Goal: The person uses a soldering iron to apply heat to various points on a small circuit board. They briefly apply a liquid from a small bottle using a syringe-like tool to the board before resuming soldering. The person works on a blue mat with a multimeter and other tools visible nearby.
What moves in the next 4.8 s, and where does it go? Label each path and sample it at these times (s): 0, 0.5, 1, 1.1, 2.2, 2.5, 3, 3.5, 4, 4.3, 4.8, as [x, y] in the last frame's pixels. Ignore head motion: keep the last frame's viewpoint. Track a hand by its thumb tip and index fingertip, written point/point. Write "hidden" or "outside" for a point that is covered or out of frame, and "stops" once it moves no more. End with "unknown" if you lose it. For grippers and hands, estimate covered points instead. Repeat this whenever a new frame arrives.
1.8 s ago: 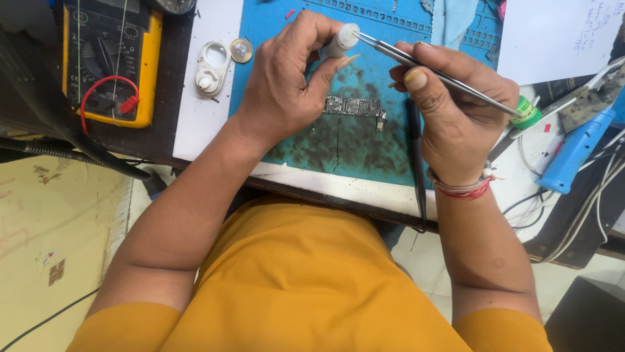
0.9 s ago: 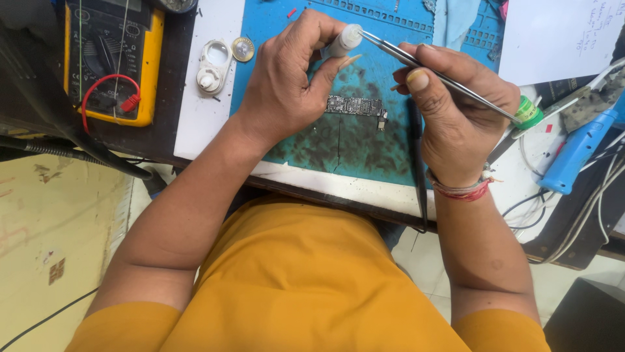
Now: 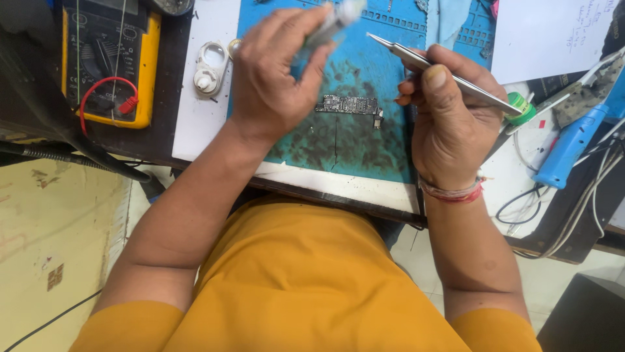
clear plastic syringe: [332, 24] [280, 16] stops
metal tweezers: [446, 75] [401, 161] [377, 165] [373, 165] [366, 161] [388, 167] [480, 128] stops
black soldering iron: [410, 142] [410, 142] [410, 142] [410, 142] [410, 142] [410, 142] [410, 142] [568, 159] [455, 168] [425, 176] [415, 177]
left hand: [328, 42]/[328, 11] [329, 99]/[331, 74] [337, 125]/[339, 103] [337, 125]/[339, 103] [335, 125]/[338, 99] [335, 124]/[338, 99] [330, 127]/[338, 102] [328, 127]/[340, 99] [334, 130]/[335, 109] [336, 130]/[334, 114] [337, 131]/[336, 117]
right hand: [441, 79]/[437, 59] [379, 146]/[390, 134] [360, 150]/[367, 139] [360, 151]/[364, 139] [357, 160]/[354, 141] [379, 155]/[384, 145] [425, 151]/[437, 133] [572, 147]/[584, 130] [438, 137]/[439, 130] [390, 147]/[400, 142] [376, 148]/[388, 147]

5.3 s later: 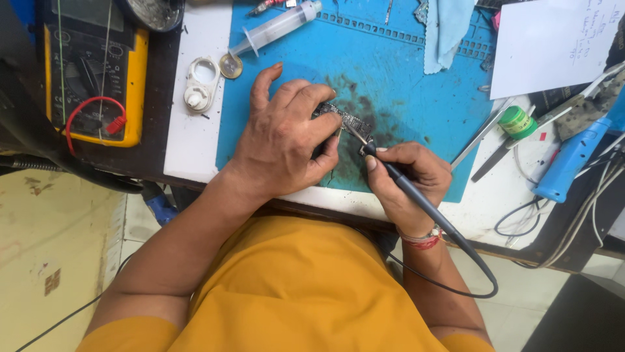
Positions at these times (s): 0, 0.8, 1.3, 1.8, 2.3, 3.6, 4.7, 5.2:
black soldering iron: [412, 192] [414, 191] [414, 190] [399, 188] [420, 188] [407, 193] stops
left hand: [335, 138]/[335, 123] [336, 138]/[335, 124] [336, 137]/[335, 123] [335, 143]/[322, 131] [345, 151]/[332, 106] [334, 144]/[331, 119] stops
right hand: [374, 155]/[384, 154] [374, 155]/[385, 154] [374, 155]/[384, 153] [379, 143]/[390, 126] [391, 148]/[398, 137] [368, 153]/[379, 153] stops

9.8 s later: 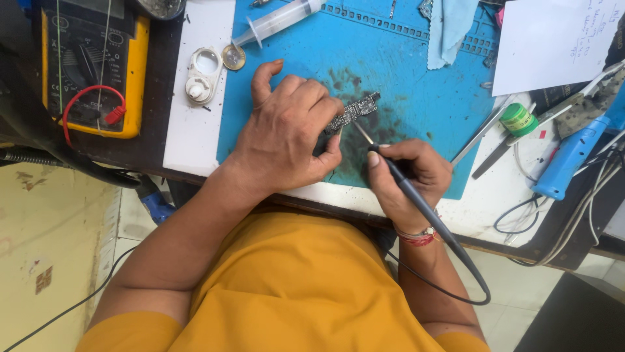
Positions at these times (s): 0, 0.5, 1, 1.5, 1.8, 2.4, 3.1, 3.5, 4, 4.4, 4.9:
left hand: [334, 137]/[336, 113] [325, 124]/[334, 106] [331, 128]/[330, 114] stops

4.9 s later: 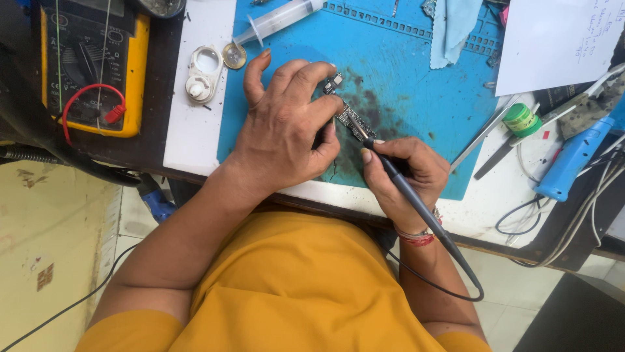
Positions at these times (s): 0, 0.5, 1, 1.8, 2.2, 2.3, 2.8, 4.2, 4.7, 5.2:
left hand: [333, 127]/[334, 111] [333, 125]/[333, 111] [333, 125]/[334, 111] [332, 126]/[333, 111] [334, 126]/[332, 112] [333, 127]/[333, 111] [331, 128]/[332, 112] [337, 139]/[329, 115] stops

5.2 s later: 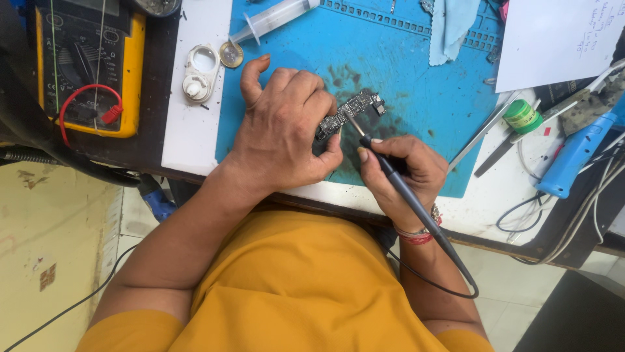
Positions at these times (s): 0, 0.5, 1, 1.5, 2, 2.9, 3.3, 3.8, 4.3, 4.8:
black soldering iron: [402, 188] [402, 187] [404, 187] [403, 188] [403, 190] [405, 188] [405, 189] [403, 187] [409, 182] [420, 186]
left hand: [335, 136]/[328, 115] [336, 137]/[327, 114] [336, 136]/[328, 114] [336, 137]/[328, 114] [335, 136]/[328, 111] [328, 126]/[334, 105] [328, 126]/[334, 107] [328, 126]/[335, 106] [328, 131]/[320, 119] [342, 145]/[335, 106]
right hand: [365, 148]/[378, 147] [364, 148]/[377, 146] [364, 148]/[377, 146] [366, 148]/[378, 147] [366, 149]/[377, 147] [369, 148]/[380, 149] [367, 149]/[378, 147] [367, 147]/[378, 146] [383, 136]/[394, 120] [396, 143]/[407, 134]

